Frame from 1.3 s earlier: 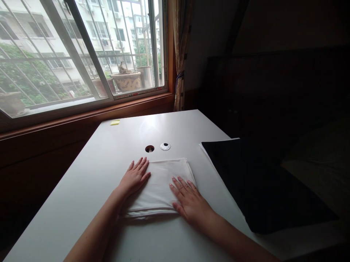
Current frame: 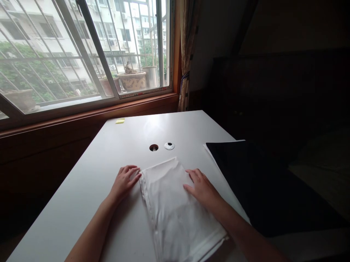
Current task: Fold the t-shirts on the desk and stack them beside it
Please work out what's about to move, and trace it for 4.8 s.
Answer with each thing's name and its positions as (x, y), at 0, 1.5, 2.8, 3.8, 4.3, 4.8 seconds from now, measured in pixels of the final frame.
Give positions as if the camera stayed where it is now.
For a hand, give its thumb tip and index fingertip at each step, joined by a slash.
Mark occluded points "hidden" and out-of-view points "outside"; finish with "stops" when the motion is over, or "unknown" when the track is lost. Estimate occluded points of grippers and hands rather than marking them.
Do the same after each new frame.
white folded t-shirt: (178, 207) (287, 180) (262, 170) (267, 168) (266, 174) (267, 180)
left hand: (139, 174)/(140, 169) (215, 127)/(209, 124) (254, 181)/(260, 176) (267, 187)/(275, 185) (277, 201)/(291, 202) (256, 185)/(258, 182)
right hand: (187, 184)/(185, 172) (306, 156)/(294, 153) (291, 182)/(287, 174) unknown

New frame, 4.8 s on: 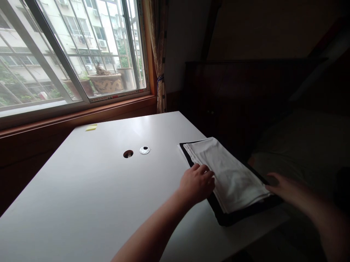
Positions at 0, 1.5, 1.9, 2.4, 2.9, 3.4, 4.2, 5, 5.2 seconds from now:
left hand: (214, 181)/(217, 177) (164, 158)/(168, 158) (167, 160)/(171, 160) (163, 187)/(166, 174) (130, 211)/(132, 188) unknown
right hand: (263, 183)/(265, 177) (191, 169)/(185, 159) (235, 188)/(233, 173) (209, 192)/(209, 174) (159, 221)/(153, 192) (141, 222)/(137, 191) stops

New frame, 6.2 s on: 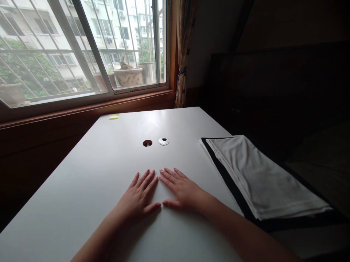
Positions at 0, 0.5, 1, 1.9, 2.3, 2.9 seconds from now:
white folded t-shirt: (259, 177) (259, 177) (259, 177) (259, 177) (259, 177) (250, 172)
left hand: (158, 204)/(160, 177) (145, 180)/(146, 181) (142, 179)/(140, 180) (143, 179)/(140, 180) (138, 182)/(140, 183) (141, 179)/(141, 183)
right hand: (163, 205)/(158, 176) (165, 198)/(159, 180) (166, 198)/(159, 182) (167, 198)/(159, 183) (178, 180)/(172, 175) (242, 159)/(244, 160)

